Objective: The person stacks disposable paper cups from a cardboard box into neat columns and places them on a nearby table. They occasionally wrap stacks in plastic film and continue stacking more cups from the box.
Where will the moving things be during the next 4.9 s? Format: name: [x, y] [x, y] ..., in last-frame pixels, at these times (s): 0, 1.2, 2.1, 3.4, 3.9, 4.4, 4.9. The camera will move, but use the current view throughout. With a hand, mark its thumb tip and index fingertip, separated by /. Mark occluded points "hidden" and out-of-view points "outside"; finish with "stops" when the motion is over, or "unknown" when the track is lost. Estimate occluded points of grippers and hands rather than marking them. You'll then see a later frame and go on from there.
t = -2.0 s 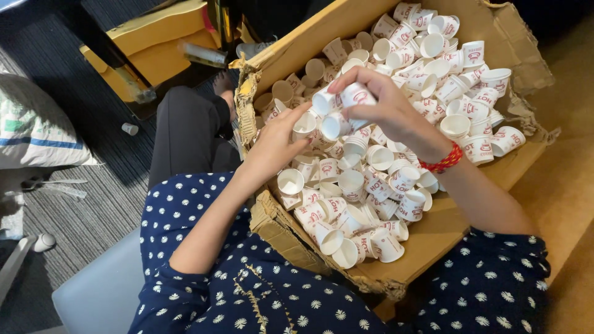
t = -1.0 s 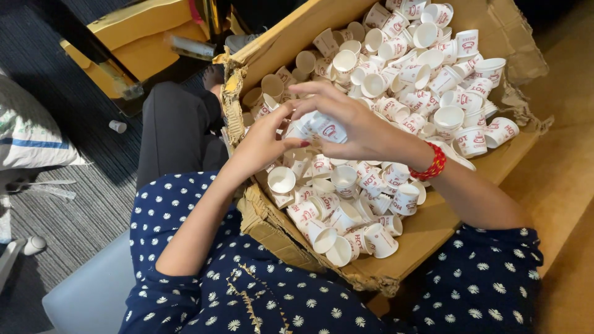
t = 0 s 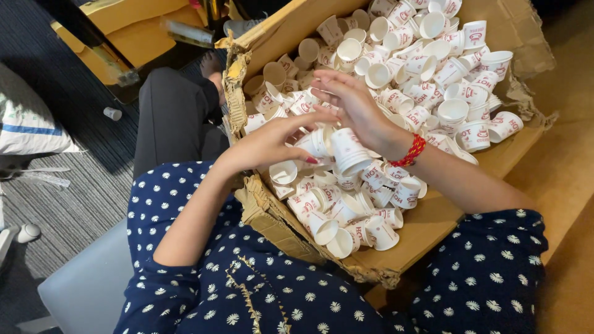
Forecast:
tall stack of paper cups: [314, 144] [293, 99] [299, 116] [299, 93] [304, 102] [310, 98] [311, 98]
left hand: [313, 164]/[338, 118] [297, 114]/[293, 76] [301, 136]/[309, 89] [299, 125]/[294, 73] [295, 130]/[303, 89] stops
right hand: [328, 80]/[317, 74] [331, 107]/[331, 82] [341, 146]/[324, 113] [342, 99]/[337, 89] [346, 60]/[351, 53] [319, 123]/[311, 103] [334, 126]/[313, 116]

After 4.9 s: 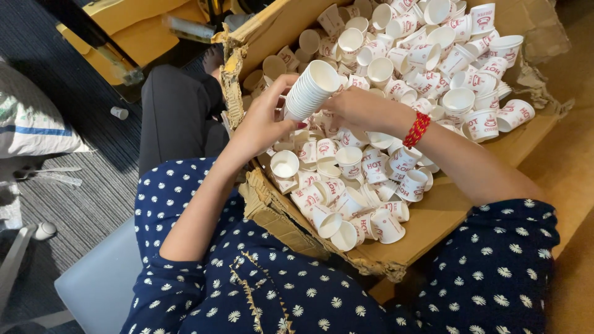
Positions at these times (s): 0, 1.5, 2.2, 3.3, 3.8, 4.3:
tall stack of paper cups: [311, 90] [311, 87] [318, 81] [326, 86] [324, 86] [322, 84]
right hand: [335, 118]/[314, 109] [366, 46]/[377, 4] [377, 68]/[363, 47] [377, 32]/[364, 16] [386, 82]/[379, 79] [381, 47]/[395, 3]

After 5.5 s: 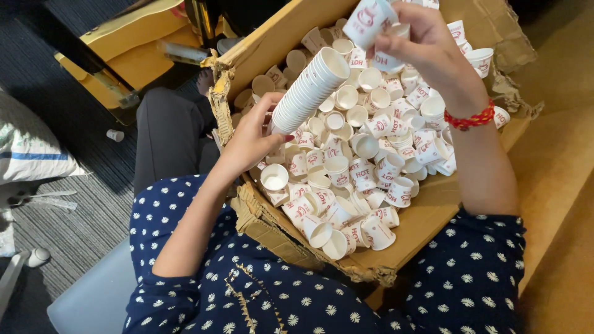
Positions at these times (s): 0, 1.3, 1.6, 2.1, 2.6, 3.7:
tall stack of paper cups: [309, 91] [305, 99] [272, 94] outside outside outside
left hand: [286, 139]/[289, 101] [284, 133]/[284, 96] [264, 123]/[250, 88] [27, 11]/outside outside [194, 109]/[196, 103]
right hand: [381, 37]/[370, 27] [323, 102]/[313, 65] [320, 109]/[296, 69] [92, 61]/[30, 15] [29, 47]/outside [299, 172]/[303, 167]

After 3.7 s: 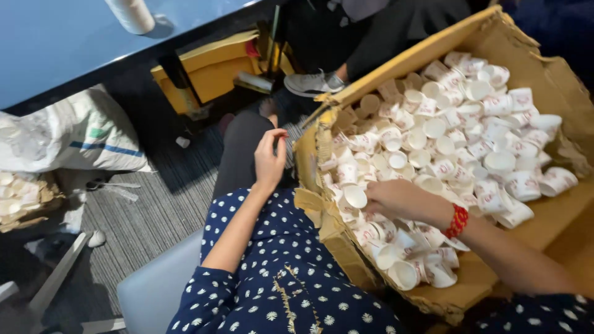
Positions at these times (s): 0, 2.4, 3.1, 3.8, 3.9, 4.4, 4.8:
short stack of paper cups: hidden hidden hidden [378, 182] [378, 182] [373, 186] [381, 171]
left hand: [282, 138]/[284, 134] [297, 184]/[291, 180] [294, 164]/[300, 158] [388, 203]/[380, 158] [386, 197]/[384, 164] [381, 197]/[375, 153] [388, 187]/[384, 145]
right hand: [366, 210]/[369, 205] [496, 153]/[485, 135] [388, 172]/[387, 152] [409, 173]/[386, 161] [413, 173]/[390, 162] [388, 196]/[374, 178] [408, 153]/[405, 139]

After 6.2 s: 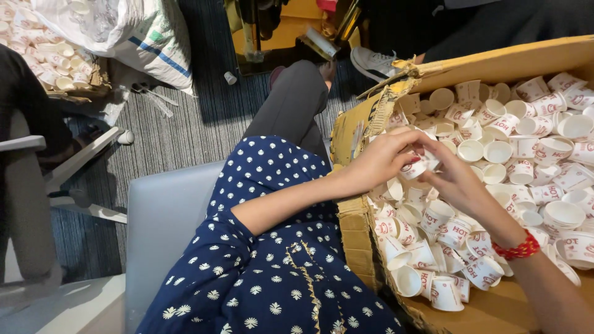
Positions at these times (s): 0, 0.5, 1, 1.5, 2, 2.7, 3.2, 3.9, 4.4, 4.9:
short stack of paper cups: [414, 167] [427, 161] [422, 161] [423, 182] [427, 161] [421, 167] [419, 171] [428, 191] hidden hidden
clear plastic sleeve: hidden hidden hidden hidden hidden hidden hidden [456, 128] [467, 122] [352, 99]
left hand: [412, 160]/[429, 148] [404, 153]/[429, 133] [424, 171]/[439, 148] [407, 191]/[436, 176] [413, 175]/[439, 154] [411, 177]/[433, 153] [410, 194]/[442, 150] [414, 200]/[437, 179] [444, 137]/[472, 97] [317, 37]/[319, 25]
right hand: [421, 177]/[420, 139] [432, 174]/[426, 146] [437, 179]/[445, 128] [432, 193]/[429, 159] [440, 155]/[440, 144] [429, 195]/[437, 171] [423, 190]/[440, 158] [457, 149]/[478, 109] [480, 126]/[491, 124] [366, 0]/[366, 10]

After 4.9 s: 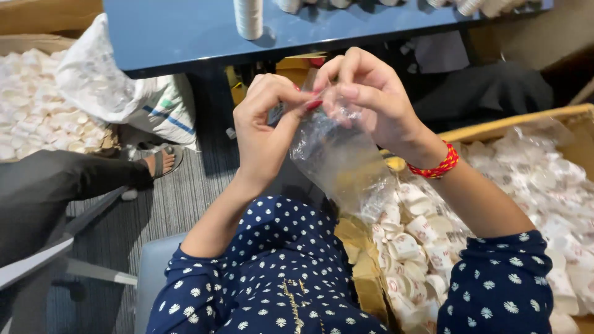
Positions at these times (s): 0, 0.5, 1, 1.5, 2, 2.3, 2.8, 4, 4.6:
clear plastic sleeve: [342, 158] [302, 85] [331, 149] [350, 253] [336, 237] [323, 216] [336, 140] outside [275, 3]
printed plastic sleeve: hidden hidden hidden [459, 286] outside outside hidden hidden hidden
left hand: [310, 107]/[311, 101] [243, 45]/[247, 49] [273, 79]/[273, 87] [354, 186]/[350, 189] [344, 186]/[342, 191] [330, 172]/[330, 179] [320, 82]/[324, 84] outside [254, 23]/[248, 24]
right hand: [347, 87]/[348, 90] outside/[248, 39] [302, 117]/[282, 118] [348, 247]/[331, 244] [557, 155]/[533, 150] [558, 188]/[566, 188] [339, 116]/[322, 82] outside [285, 32]/[288, 30]

